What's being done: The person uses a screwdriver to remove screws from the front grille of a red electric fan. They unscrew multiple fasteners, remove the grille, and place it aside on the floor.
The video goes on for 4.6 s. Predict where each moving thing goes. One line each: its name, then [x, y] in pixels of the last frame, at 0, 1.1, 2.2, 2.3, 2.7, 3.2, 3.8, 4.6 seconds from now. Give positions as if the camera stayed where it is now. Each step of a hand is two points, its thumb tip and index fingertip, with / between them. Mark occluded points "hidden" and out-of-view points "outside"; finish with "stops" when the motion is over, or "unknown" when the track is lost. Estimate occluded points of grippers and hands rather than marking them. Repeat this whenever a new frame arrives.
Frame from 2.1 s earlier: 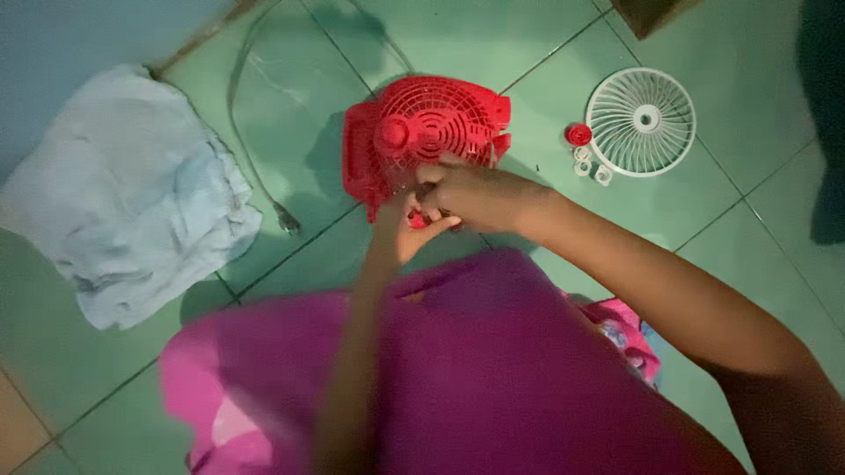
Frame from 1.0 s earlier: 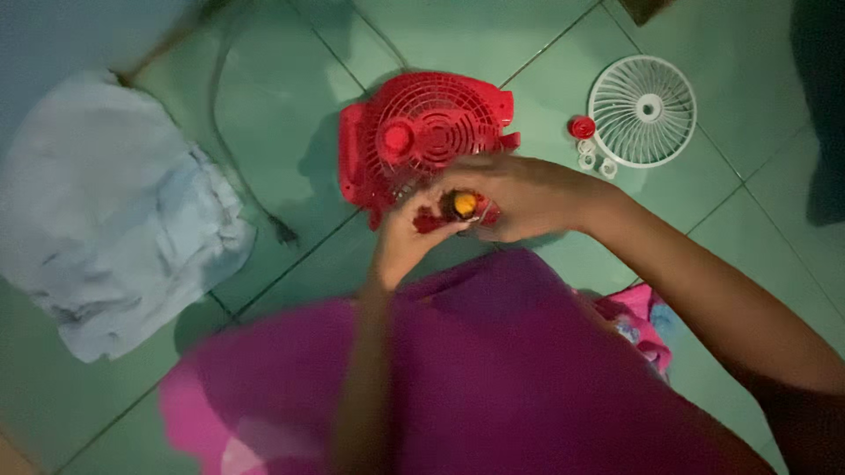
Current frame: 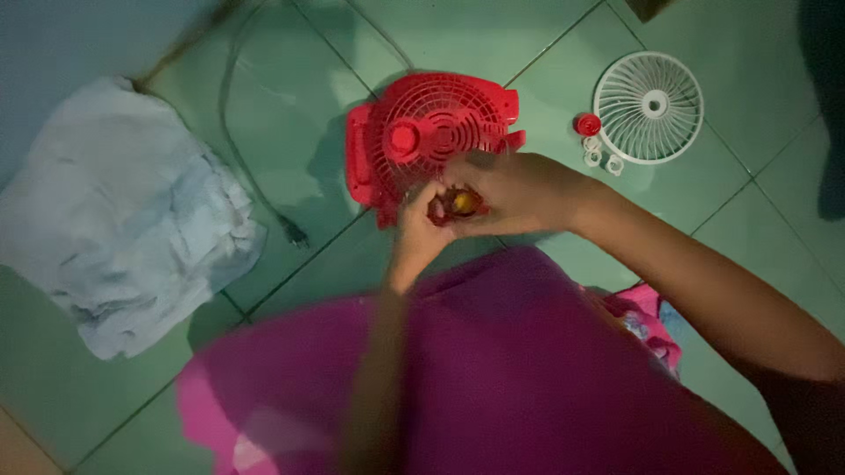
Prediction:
black and orange screwdriver: [462, 202] [455, 206] [460, 209] [460, 205] [443, 205] [446, 200] [449, 200] [456, 205]
left hand: [474, 219]/[448, 197] [456, 225]/[436, 203] [465, 228]/[445, 206] [469, 224]/[444, 203] [472, 217]/[440, 207] [469, 218]/[438, 217] [472, 209]/[442, 208] [463, 220]/[437, 209]
right hand: [455, 233]/[453, 191] [449, 235]/[449, 202] [459, 227]/[438, 211] [454, 241]/[445, 211] [452, 223]/[477, 217] [464, 209]/[452, 201] [476, 204]/[478, 197] [461, 226]/[440, 197]

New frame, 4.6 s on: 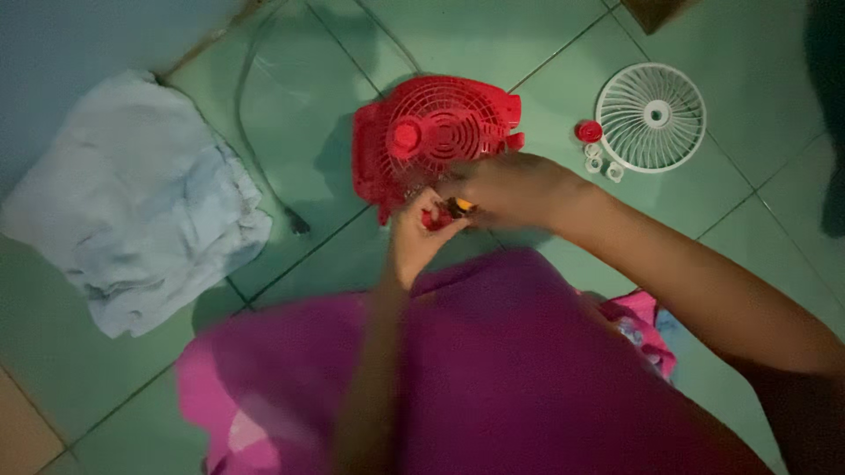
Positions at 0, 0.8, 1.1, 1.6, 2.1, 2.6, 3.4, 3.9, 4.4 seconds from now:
black and orange screwdriver: [461, 206] [445, 201] [474, 200] [462, 204] [463, 205] [463, 196] [461, 194] [465, 203] [469, 191]
left hand: [468, 222]/[443, 211] [469, 224]/[450, 208] [481, 214]/[457, 212] [489, 218]/[465, 195] [473, 215]/[454, 200] [483, 207]/[457, 197] [477, 209]/[448, 190] [470, 222]/[460, 197] [475, 210]/[449, 205]
right hand: [465, 227]/[445, 198] [468, 213]/[447, 205] [472, 225]/[455, 197] [490, 217]/[494, 209] [475, 226]/[459, 199] [463, 215]/[469, 197] [472, 210]/[499, 203] [481, 215]/[467, 201] [472, 213]/[507, 196]

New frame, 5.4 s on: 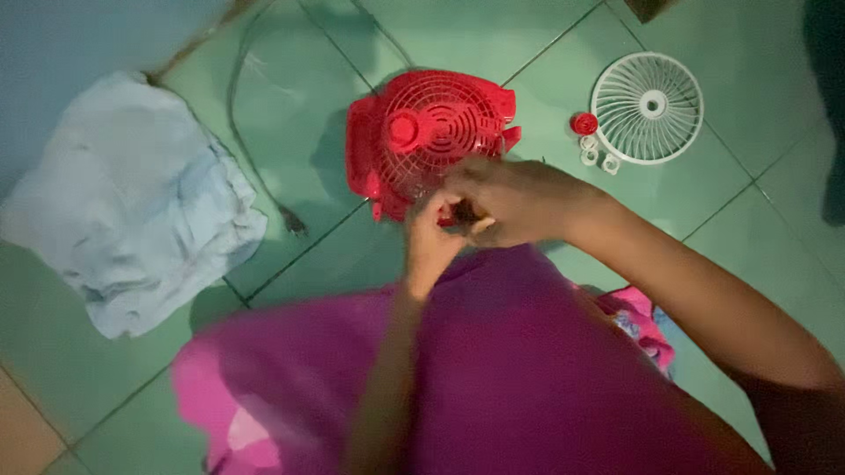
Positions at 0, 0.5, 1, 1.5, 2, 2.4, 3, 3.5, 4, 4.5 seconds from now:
black and orange screwdriver: [467, 210] [468, 197] [460, 206] [463, 197] [463, 202] [458, 207] [460, 200] [466, 204] [459, 196] [463, 187]
left hand: [485, 220]/[454, 211] [475, 225]/[460, 185] [472, 215]/[449, 183] [487, 214]/[458, 183] [476, 217]/[454, 198] [480, 208]/[448, 196] [460, 218]/[454, 184] [474, 219]/[439, 195] [478, 223]/[463, 179] [476, 211]/[440, 179]
right hand: [469, 241]/[450, 203] [481, 212]/[484, 188] [484, 224]/[446, 194] [470, 212]/[477, 185] [470, 222]/[446, 196] [463, 201]/[504, 196] [483, 206]/[486, 194] [475, 226]/[449, 212] [466, 207]/[468, 188] [460, 213]/[494, 183]

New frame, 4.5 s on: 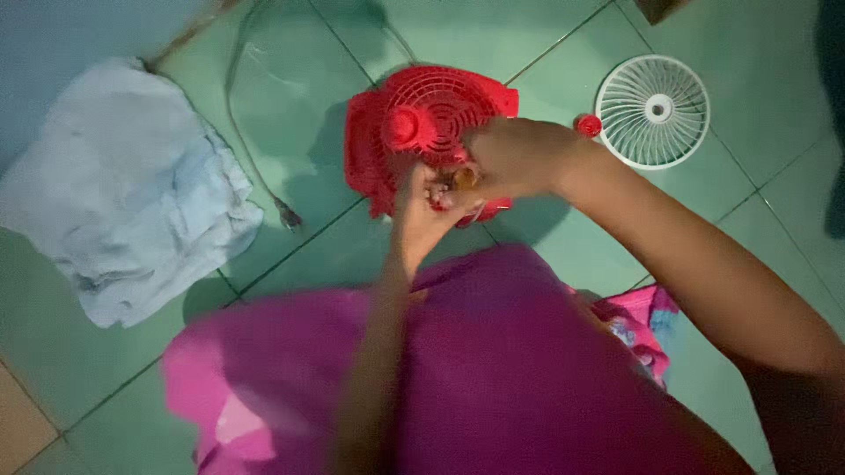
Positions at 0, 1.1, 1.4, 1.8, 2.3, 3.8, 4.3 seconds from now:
red electric fan: [430, 141] [430, 141] [430, 141] [430, 141] [430, 141] [462, 16] [525, 72]
black and orange screwdriver: [463, 178] [454, 196] [458, 193] [448, 182] [464, 178] [613, 201] [624, 207]
left hand: [476, 203]/[440, 171] [470, 213]/[457, 186] [468, 209]/[448, 194] [477, 221]/[446, 178] [342, 146]/[325, 153] outside [556, 127]/[588, 89]
right hand: [460, 204]/[495, 174] [477, 200]/[466, 190] [450, 221]/[455, 182] [452, 213]/[431, 182] [445, 211]/[472, 190] [642, 207]/[633, 212] [637, 218]/[636, 218]

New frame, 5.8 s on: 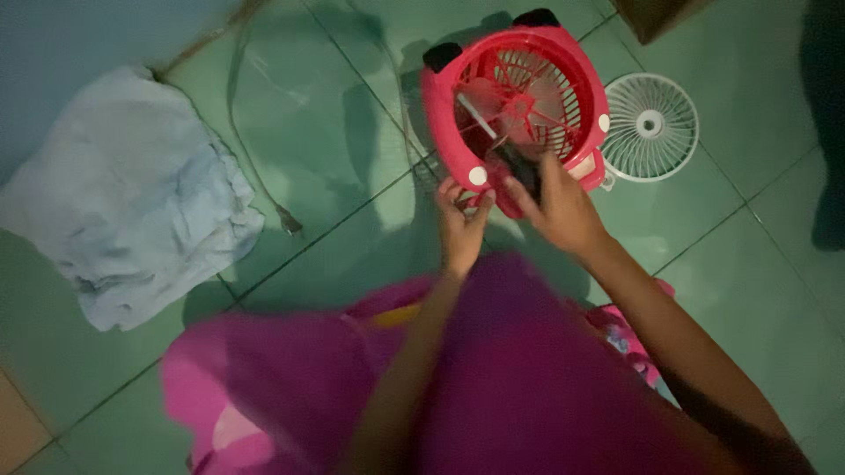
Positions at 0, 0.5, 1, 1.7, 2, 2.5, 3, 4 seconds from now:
red electric fan: [516, 112] [517, 113] [548, 87] [537, 85] [540, 84] [542, 94] stops
black and orange screwdriver: [510, 154] [546, 176] [570, 157] [575, 147] [564, 162] [555, 225] [613, 259] [624, 246]
left hand: [488, 196]/[456, 177] [442, 148]/[446, 141] [440, 112]/[468, 53] [427, 127]/[426, 109] [428, 127]/[426, 128] [438, 161]/[433, 149] [581, 192]/[586, 180] [594, 195]/[594, 173]
right hand: [508, 181]/[530, 153] [526, 239]/[560, 174] [580, 182]/[595, 135] [577, 179]/[592, 131] [568, 188]/[583, 139] [551, 242]/[569, 221] [588, 268]/[597, 275] [596, 256]/[593, 261]

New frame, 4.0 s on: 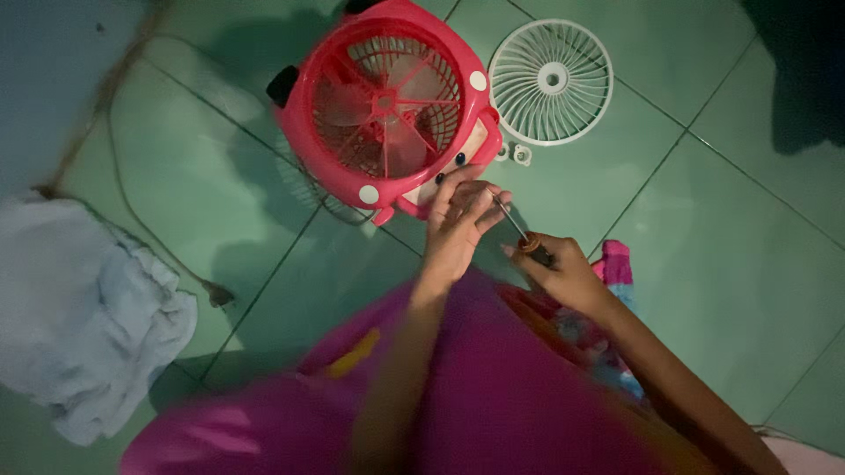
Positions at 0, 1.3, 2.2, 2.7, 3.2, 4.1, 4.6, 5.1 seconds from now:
black and orange screwdriver: [528, 243] [528, 237] [543, 227] [525, 208] [519, 211] stops
small metal screw: hidden hidden hidden [455, 174] [467, 189] [488, 216] [493, 235] [491, 240]
small metal screw: [496, 198] [476, 188] hidden hidden hidden [482, 217] hidden hidden
left hand: [482, 195]/[479, 169] [467, 187]/[460, 159] [492, 218]/[495, 206] [447, 203]/[446, 195] [443, 230]/[447, 226] [475, 223]/[480, 209] [485, 241]/[489, 229] [484, 244]/[485, 237]
right hand: [511, 255]/[513, 257] [500, 255]/[498, 252] [538, 252]/[548, 229] [502, 225]/[518, 188] [443, 175]/[447, 162] [495, 222]/[485, 220] [498, 240]/[489, 238] [498, 241]/[492, 245]

